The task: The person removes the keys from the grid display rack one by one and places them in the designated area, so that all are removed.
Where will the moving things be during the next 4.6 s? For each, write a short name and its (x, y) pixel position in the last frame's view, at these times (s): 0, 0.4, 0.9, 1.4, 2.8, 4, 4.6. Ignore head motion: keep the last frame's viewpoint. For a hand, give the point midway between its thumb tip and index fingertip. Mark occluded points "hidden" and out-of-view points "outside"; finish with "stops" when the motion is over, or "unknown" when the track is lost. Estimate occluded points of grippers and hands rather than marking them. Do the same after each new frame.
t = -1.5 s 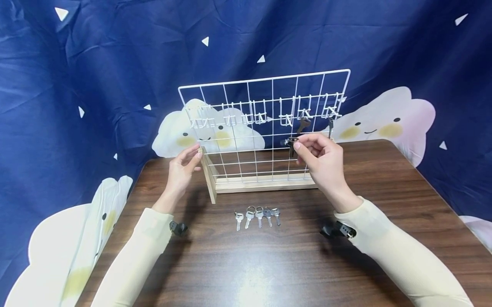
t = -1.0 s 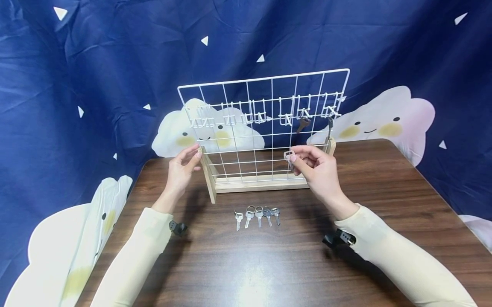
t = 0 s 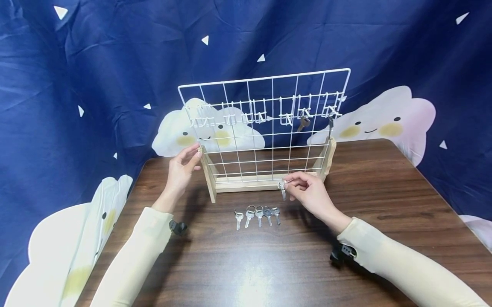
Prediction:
silver key with ring: (283, 188) (281, 198) (280, 205) (283, 210) stops
right hand: (289, 183) (288, 193) (288, 202) (290, 206) (293, 207) (294, 198) (300, 175)

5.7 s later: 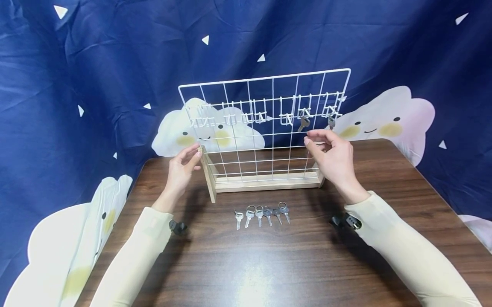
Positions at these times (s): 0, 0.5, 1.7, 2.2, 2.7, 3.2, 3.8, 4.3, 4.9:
silver key with ring: (304, 124) (303, 125) (303, 130) (306, 135) (299, 154) (294, 173) (291, 189) (290, 200) (292, 208)
right hand: (311, 137) (311, 128) (316, 127) (319, 132) (310, 149) (302, 168) (299, 185) (299, 195) (300, 203)

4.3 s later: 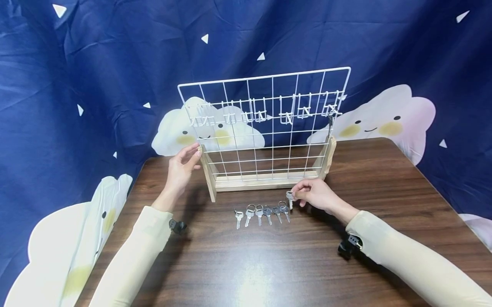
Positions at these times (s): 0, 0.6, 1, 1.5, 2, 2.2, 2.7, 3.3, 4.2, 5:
silver key with ring: (290, 199) (291, 207) stops
right hand: (298, 195) (300, 202) (300, 204) (302, 205) (301, 203) (300, 200) (304, 189) (317, 166) (338, 138) (337, 121)

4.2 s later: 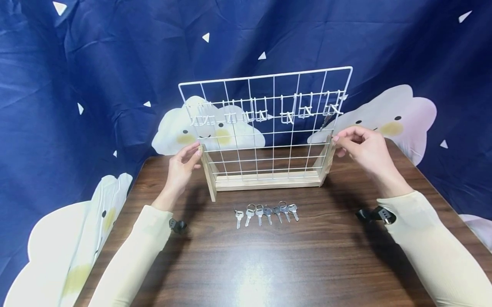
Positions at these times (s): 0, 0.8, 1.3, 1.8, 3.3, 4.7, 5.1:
silver key with ring: (332, 124) (329, 122) (328, 123) (326, 124) (329, 133) (303, 188) (301, 196)
right hand: (339, 138) (338, 121) (336, 120) (337, 119) (340, 132) (311, 184) (310, 194)

